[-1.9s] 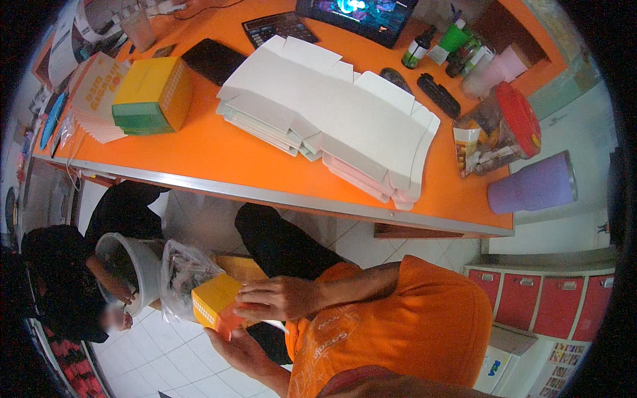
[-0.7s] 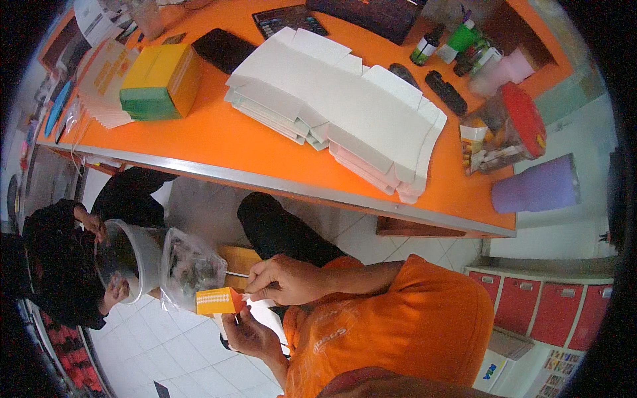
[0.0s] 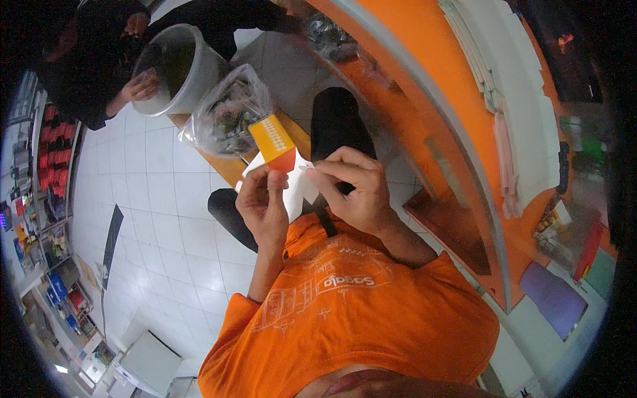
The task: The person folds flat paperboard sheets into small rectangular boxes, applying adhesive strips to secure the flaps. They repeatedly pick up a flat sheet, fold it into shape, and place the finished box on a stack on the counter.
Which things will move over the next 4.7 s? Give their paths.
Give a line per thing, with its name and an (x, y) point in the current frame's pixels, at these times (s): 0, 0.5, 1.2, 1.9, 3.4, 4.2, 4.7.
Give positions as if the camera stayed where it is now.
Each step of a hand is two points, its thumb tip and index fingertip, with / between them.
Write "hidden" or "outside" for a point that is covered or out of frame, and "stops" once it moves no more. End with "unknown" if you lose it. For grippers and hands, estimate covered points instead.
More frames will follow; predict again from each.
printed paperboard food box: (280, 159) (279, 170) (287, 165) (264, 174) (262, 183) (277, 183) (253, 168)
left hand: (278, 173)/(278, 168) (290, 180)/(285, 173) (286, 179)/(284, 182) (277, 177)/(283, 172) (285, 196)/(284, 193) (294, 198)/(289, 188) (289, 182)/(287, 153)
right hand: (315, 175)/(316, 165) (304, 179)/(305, 173) (308, 185)/(307, 179) (286, 211)/(298, 179) (294, 195)/(289, 187) (297, 211)/(309, 195) (303, 206)/(300, 157)

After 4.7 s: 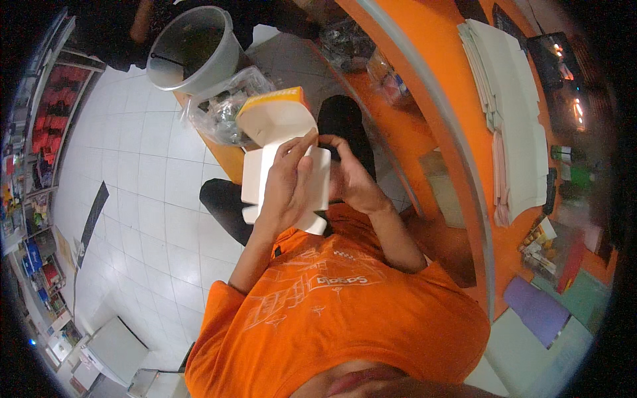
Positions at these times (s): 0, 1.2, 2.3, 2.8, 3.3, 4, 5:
printed paperboard food box: (279, 141) (287, 137) (286, 180) (291, 170) (294, 166) (296, 165) (288, 168)
left hand: (311, 161)/(313, 136) (310, 189)/(306, 184) (308, 216)/(310, 223) (308, 211)/(307, 216) (306, 209)/(306, 214) (305, 206)/(309, 212) (303, 212)/(304, 207)
right hand: (318, 186)/(322, 143) (325, 173)/(326, 168) (322, 213)/(321, 207) (316, 210)/(317, 205) (318, 206)/(322, 206) (317, 206)/(323, 206) (316, 212)/(318, 212)

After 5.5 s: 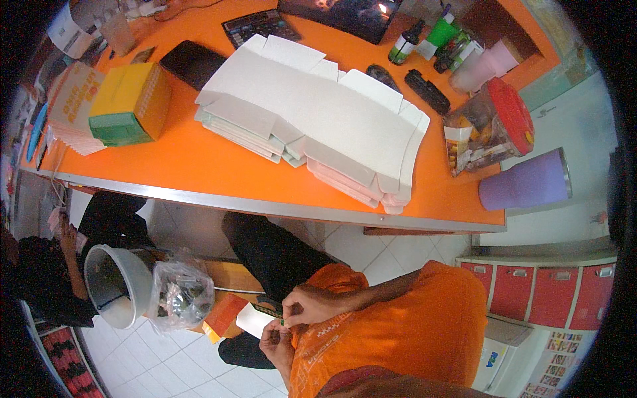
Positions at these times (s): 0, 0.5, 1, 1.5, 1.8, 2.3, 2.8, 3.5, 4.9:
printed paperboard food box: (239, 315) (235, 313) (237, 306) (246, 313) (250, 320) (251, 320) (247, 330) (237, 324) (239, 332)
left hand: (286, 325)/(281, 321) (282, 317)/(278, 315) (280, 319)/(278, 315) (289, 320)/(286, 316) (295, 323)/(291, 321) (298, 319)/(290, 314) (286, 321)/(275, 311) (267, 327)/(271, 319) (238, 334)/(235, 330)
right hand: (287, 325)/(291, 321) (285, 317)/(292, 312) (283, 320)/(290, 314) (287, 320)/(292, 315) (295, 322)/(298, 318) (300, 329)/(298, 323) (297, 326)/(294, 318) (283, 323)/(283, 313) (259, 325)/(248, 317)

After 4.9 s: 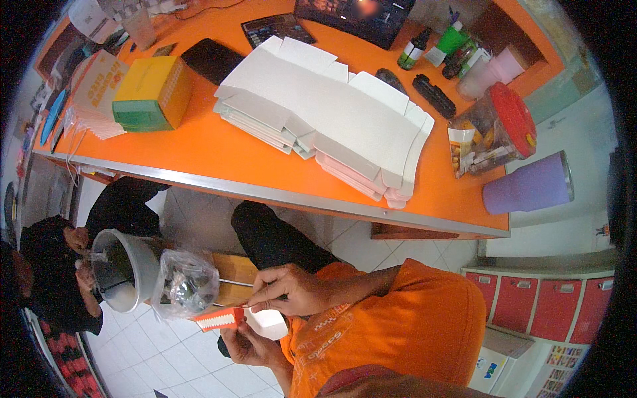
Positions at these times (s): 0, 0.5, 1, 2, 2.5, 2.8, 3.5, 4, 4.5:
printed paperboard food box: (239, 319) (236, 326) (234, 326) (238, 323) (240, 329) (244, 335) (259, 317) (272, 319) (270, 325)
left hand: (238, 322)/(235, 319) (243, 326)/(235, 317) (241, 325)/(229, 319) (253, 327)/(238, 316) (254, 325)/(252, 324) (249, 323)/(251, 321) (237, 361)/(227, 331) (226, 319)/(222, 310) (213, 312)/(219, 307)
right hand: (259, 313)/(249, 305) (257, 325)/(250, 319) (258, 331)/(249, 325) (265, 335)/(243, 319) (268, 336)/(248, 325) (266, 334)/(244, 322) (252, 295)/(237, 281) (249, 293)/(241, 282) (240, 294)/(239, 288)

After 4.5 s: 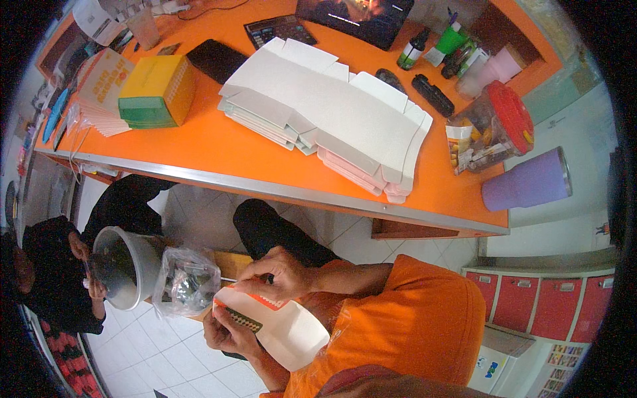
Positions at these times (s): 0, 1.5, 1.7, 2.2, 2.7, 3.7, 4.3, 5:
printed paperboard food box: (271, 321) (271, 309) (275, 313) (292, 321) (230, 251) (148, 88) (128, 90) (137, 73)
left hand: (215, 308)/(221, 304) (258, 321)/(242, 313) (272, 319)/(244, 306) (263, 318)/(258, 317) (219, 271)/(181, 257) (266, 285)/(249, 274) (255, 288)/(246, 281) (233, 323)/(227, 330)
right hand: (242, 290)/(240, 284) (276, 290)/(270, 283) (280, 300)/(270, 288) (279, 300)/(283, 288) (266, 286)/(233, 250) (149, 107)/(137, 77) (128, 115)/(125, 67) (294, 129)/(308, 93)

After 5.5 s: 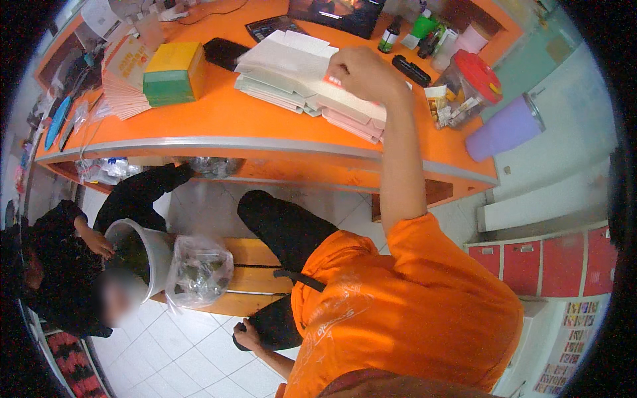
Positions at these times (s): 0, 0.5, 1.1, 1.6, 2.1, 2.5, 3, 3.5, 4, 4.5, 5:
printed paperboard box sheet: (318, 70) (233, 220) (225, 216) (214, 215) (210, 230) (215, 242) (245, 267) (244, 267) (247, 274) (239, 259) (242, 267)
left hand: (244, 319)/(242, 325) (256, 287)/(203, 296) (233, 241)/(245, 242) (232, 240)/(233, 235) (227, 243)/(226, 236) (239, 247)/(236, 242) (252, 268)/(241, 267) (266, 266)/(252, 268) (265, 268)/(251, 269) (266, 268)/(251, 268) (268, 266)/(256, 265)
right hand: (336, 70)/(337, 70) (276, 255)/(275, 241) (263, 261)/(246, 219) (271, 237)/(249, 219) (261, 231)/(250, 224) (265, 232)/(259, 228) (269, 248)/(269, 244) (271, 253)/(269, 247) (271, 256)/(269, 251) (276, 264)/(278, 253) (274, 259)/(271, 244)

